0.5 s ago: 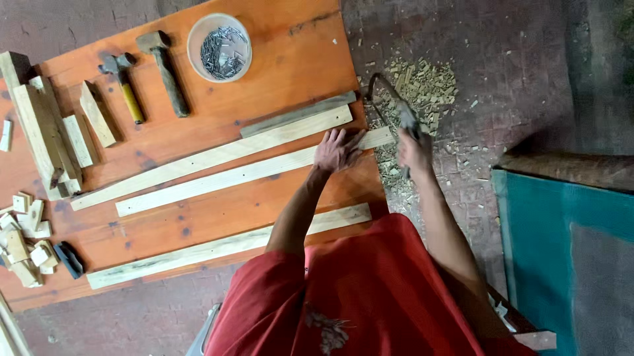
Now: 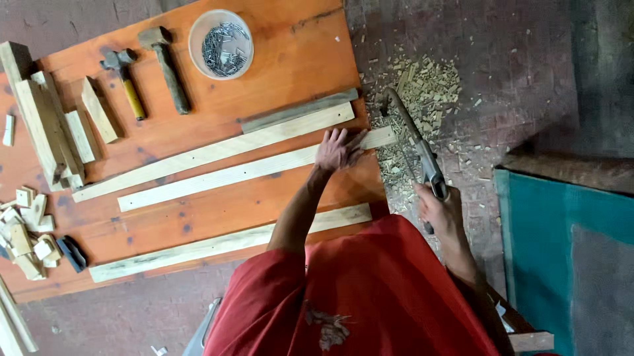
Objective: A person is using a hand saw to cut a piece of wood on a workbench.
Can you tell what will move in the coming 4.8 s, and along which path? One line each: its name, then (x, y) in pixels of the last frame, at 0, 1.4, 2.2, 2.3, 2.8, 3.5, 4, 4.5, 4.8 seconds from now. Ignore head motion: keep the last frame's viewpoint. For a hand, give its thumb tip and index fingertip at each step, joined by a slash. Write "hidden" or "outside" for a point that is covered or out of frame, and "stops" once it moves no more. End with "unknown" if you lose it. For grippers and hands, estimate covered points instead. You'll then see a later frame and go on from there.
hacksaw with grey handle: (418, 150) (398, 108) (426, 134) (432, 142) (417, 151) (413, 156) (404, 127) (415, 135) (396, 108)
left hand: (352, 153)/(352, 145) (347, 147)/(356, 135) (364, 152)/(366, 134) (363, 151)/(369, 132) (361, 152)/(366, 131) (364, 152)/(362, 127) stops
right hand: (417, 186)/(426, 206) (393, 129)/(399, 142) (424, 153)/(437, 176) (431, 164)/(445, 189) (416, 188)/(418, 192) (411, 200)/(417, 216) (398, 156)/(401, 181) (414, 167)/(417, 182) (393, 112)/(398, 119)

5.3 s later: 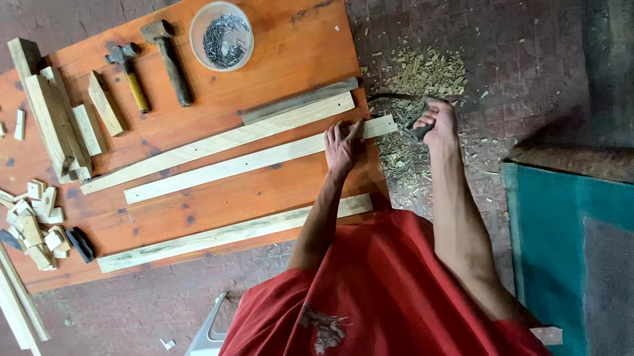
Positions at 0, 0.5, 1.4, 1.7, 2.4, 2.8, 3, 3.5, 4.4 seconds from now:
hacksaw with grey handle: (406, 106) (399, 95) (402, 97) (406, 100) (413, 97) (415, 124) (416, 135) (428, 158) (412, 138)
right hand: (427, 102)/(438, 111) (400, 109)/(405, 118) (404, 128)/(405, 146) (410, 124)/(412, 143) (411, 127)/(409, 145) (414, 160)/(416, 182) (417, 175)/(419, 200) (428, 199)/(432, 225) (405, 175)/(408, 197)

